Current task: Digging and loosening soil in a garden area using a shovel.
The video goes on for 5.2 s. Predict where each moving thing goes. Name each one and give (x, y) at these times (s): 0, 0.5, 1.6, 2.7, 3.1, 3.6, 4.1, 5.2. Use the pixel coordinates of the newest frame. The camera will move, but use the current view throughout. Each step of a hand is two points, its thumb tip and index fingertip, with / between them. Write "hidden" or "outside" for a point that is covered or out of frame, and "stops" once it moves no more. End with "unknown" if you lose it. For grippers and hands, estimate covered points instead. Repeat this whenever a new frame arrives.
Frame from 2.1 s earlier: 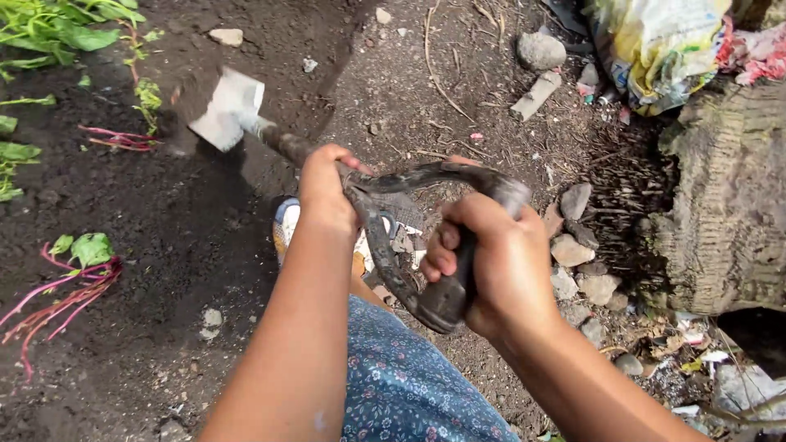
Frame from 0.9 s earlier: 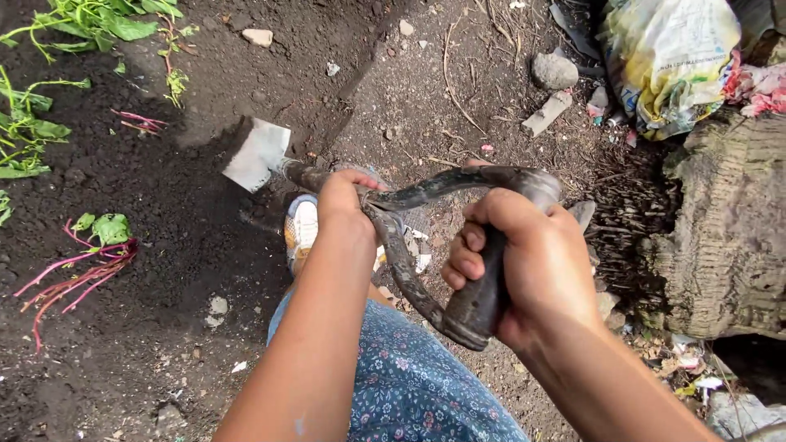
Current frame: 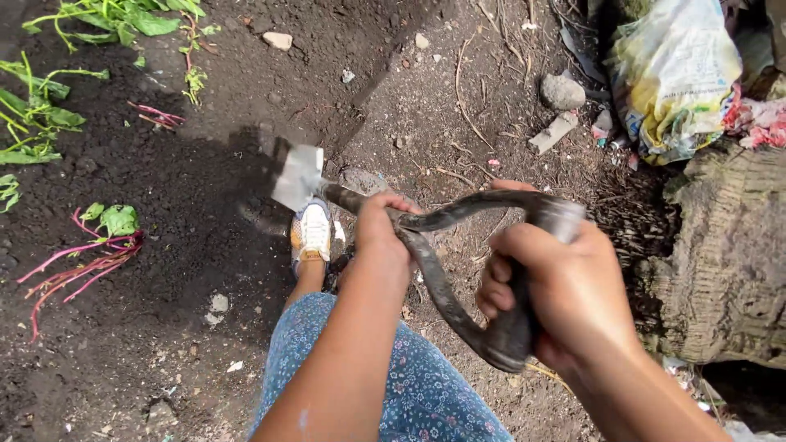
metal shovel with dark D-handle: (359, 204) (328, 214) (396, 142) (399, 105) (521, 106) (491, 52) (509, 44) (504, 28)
left hand: (393, 193)/(390, 199) (372, 198)/(370, 208) (429, 151)/(426, 156) (424, 125)/(419, 132) (565, 110)/(558, 119) (410, 67)/(416, 106) (509, 58)/(510, 71) (499, 52)/(497, 60)
right hand: (499, 234)/(491, 180) (525, 260)/(515, 197) (502, 148)/(508, 159) (574, 165)/(558, 154) outside/(785, 95) (540, 49)/(538, 59) (696, 15)/(674, 9) (685, 21)/outside

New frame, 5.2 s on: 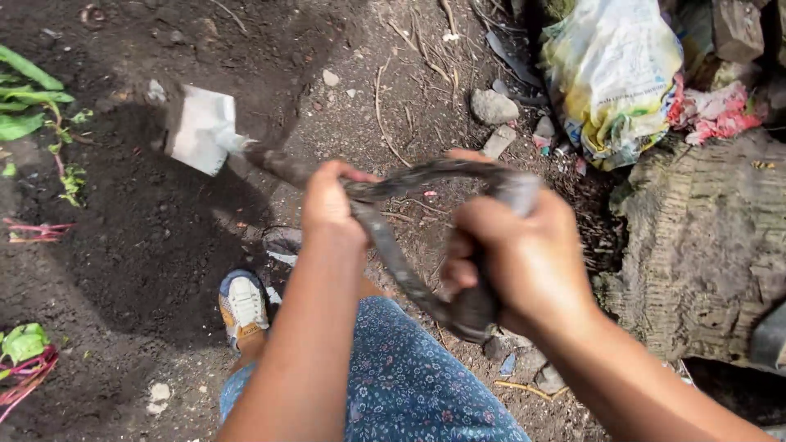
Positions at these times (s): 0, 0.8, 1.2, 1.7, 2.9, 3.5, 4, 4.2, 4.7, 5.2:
metal shovel with dark D-handle: (309, 177) (313, 218) (292, 189) (298, 221) (385, 50) (370, 110) (431, 47) outside outside outside
left hand: (346, 161)/(345, 170) (341, 205)/(344, 211) (341, 171)/(342, 175) (340, 205)/(340, 205) (430, 4)/(444, 21) (407, 117)/(412, 122) (447, 60)/(444, 64) outside outside/(440, 35) (398, 3)/(406, 25)
right hand: (465, 213)/(453, 161) (380, 247)/(384, 205) (467, 232)/(457, 176) (369, 227)/(372, 206) outside (488, 101)/(489, 110) (605, 14)/(614, 18) outside outside (498, 19)/outside

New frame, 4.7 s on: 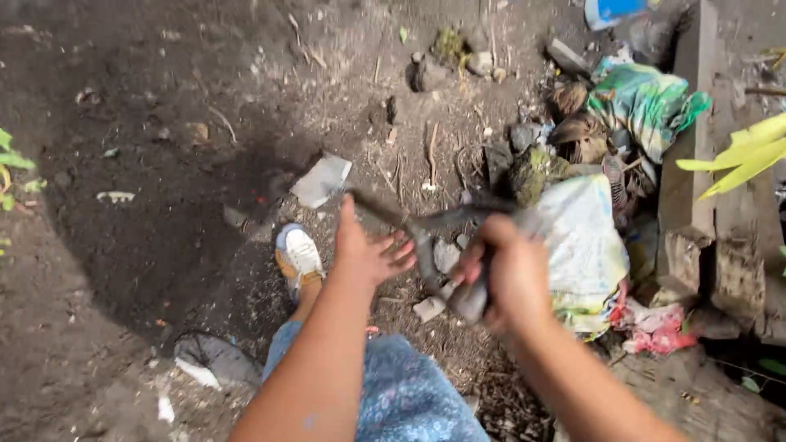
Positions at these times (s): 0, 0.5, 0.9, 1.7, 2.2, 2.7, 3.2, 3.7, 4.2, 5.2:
metal shovel with dark D-handle: (399, 221) (332, 224) (375, 221) (322, 213) (455, 187) (344, 228) (441, 174) (364, 147) (516, 42) outside
left hand: (346, 198)/(386, 236) (337, 226)/(342, 243) (409, 215)/(410, 226) (318, 214)/(346, 232) (304, 223)/(334, 243) (290, 216)/(329, 231) (285, 214)/(321, 223) (315, 190)/(351, 204) (354, 134)/(380, 143) outside
right hand: (482, 225)/(483, 247) (383, 340)/(386, 307) (479, 278)/(494, 278) (358, 263)/(370, 262) (744, 186)/(768, 207) (409, 317)/(403, 285) (626, 154)/(643, 174) (431, 218)/(414, 185) outside outside

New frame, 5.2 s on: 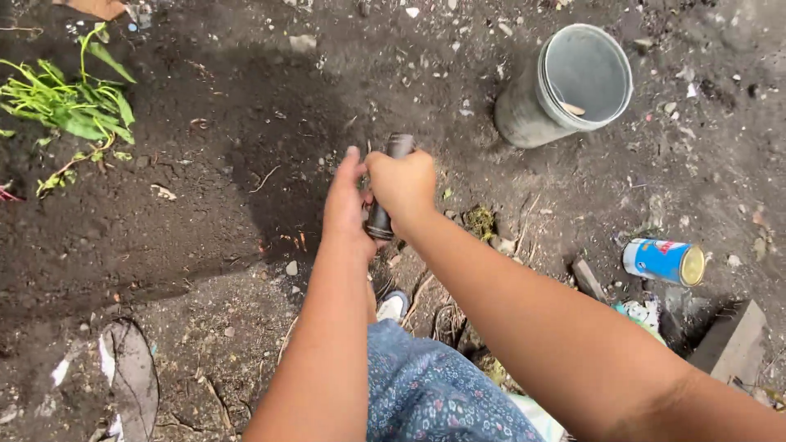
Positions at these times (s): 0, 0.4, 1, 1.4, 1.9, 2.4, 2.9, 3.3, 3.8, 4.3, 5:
metal shovel with dark D-handle: (378, 215) (405, 179) (442, 165) (432, 166) (422, 157) (441, 151) (464, 145) (488, 125) (478, 131) (463, 136) (432, 138)
left hand: (343, 150)/(368, 164) (375, 132)/(396, 156) (402, 134)/(398, 160) (389, 136)/(389, 163) (381, 128)/(374, 152) (406, 120)/(401, 145) (439, 117)/(429, 140) (461, 95)/(447, 115) (450, 106)/(437, 121) (425, 106)/(416, 119) (390, 111)/(380, 127)
right hand: (371, 159)/(375, 169) (400, 128)/(401, 139) (438, 141)/(440, 153) (429, 142)/(432, 154) (420, 133)/(422, 152) (437, 127)/(436, 146) (455, 118)/(454, 140) (475, 99)/(472, 117) (465, 105)/(465, 122) (448, 100)/(449, 115) (419, 104)/(418, 128)

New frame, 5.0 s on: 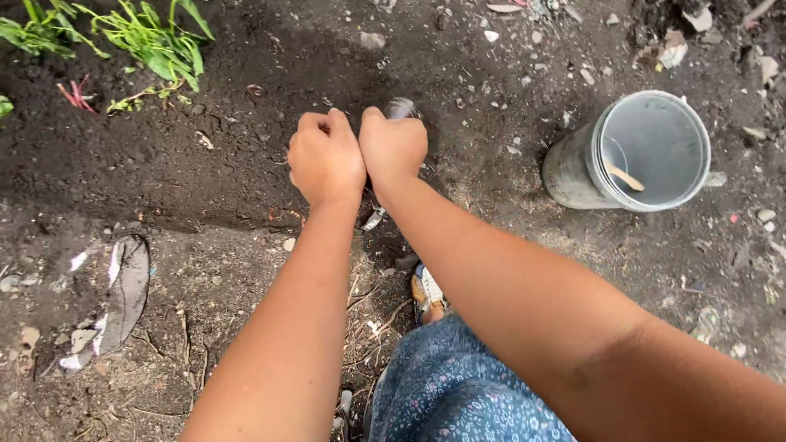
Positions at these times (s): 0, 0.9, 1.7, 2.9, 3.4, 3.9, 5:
metal shovel with dark D-handle: (381, 153) (376, 164) (460, 194) (583, 101) (657, 49) outside outside
left hand: (334, 115)/(331, 128) (332, 116)/(331, 128) (426, 182)/(418, 198) (505, 156)/(520, 166) (524, 107)/(546, 115) (479, 63)/(501, 63) outside
right hand: (372, 116)/(370, 139) (372, 120)/(372, 142) (488, 141)/(492, 143) (617, 68)/(626, 71) (693, 46)/(693, 31) outside outside

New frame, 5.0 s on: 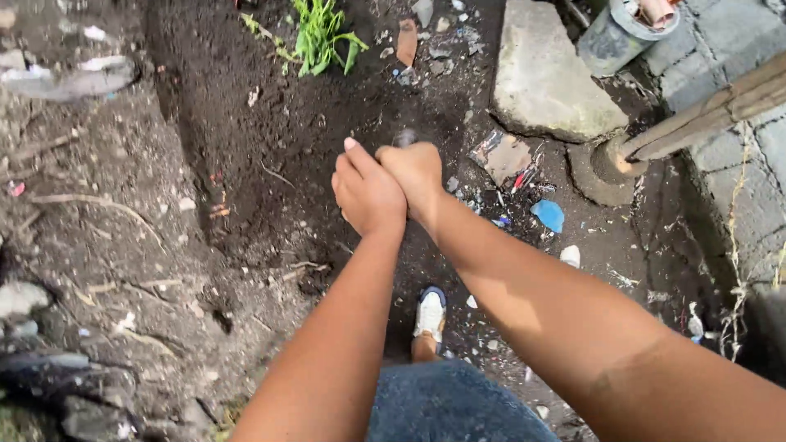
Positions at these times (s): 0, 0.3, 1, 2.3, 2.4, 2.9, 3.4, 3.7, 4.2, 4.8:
metal shovel with dark D-handle: (400, 160) (416, 160) (467, 233) (559, 185) (539, 177) (593, 165) (521, 180) (572, 150) (521, 167) (468, 146)
left hand: (348, 142)/(357, 154) (363, 155)/(371, 169) (454, 226)/(472, 231) (467, 239)/(474, 247) (465, 240)/(474, 248) (461, 237)/(473, 244) (449, 255)/(454, 259) (446, 248)/(451, 252) (451, 238)/(453, 244) (447, 145)/(451, 149)
right hand: (386, 158)/(395, 172) (397, 156)/(403, 168) (489, 216)/(494, 223) (593, 143)/(593, 144) (555, 137)/(560, 134) (662, 116)/(667, 108) (525, 145)/(532, 147) (637, 91)/(652, 86) (534, 121)/(539, 122) (443, 119)/(443, 132)

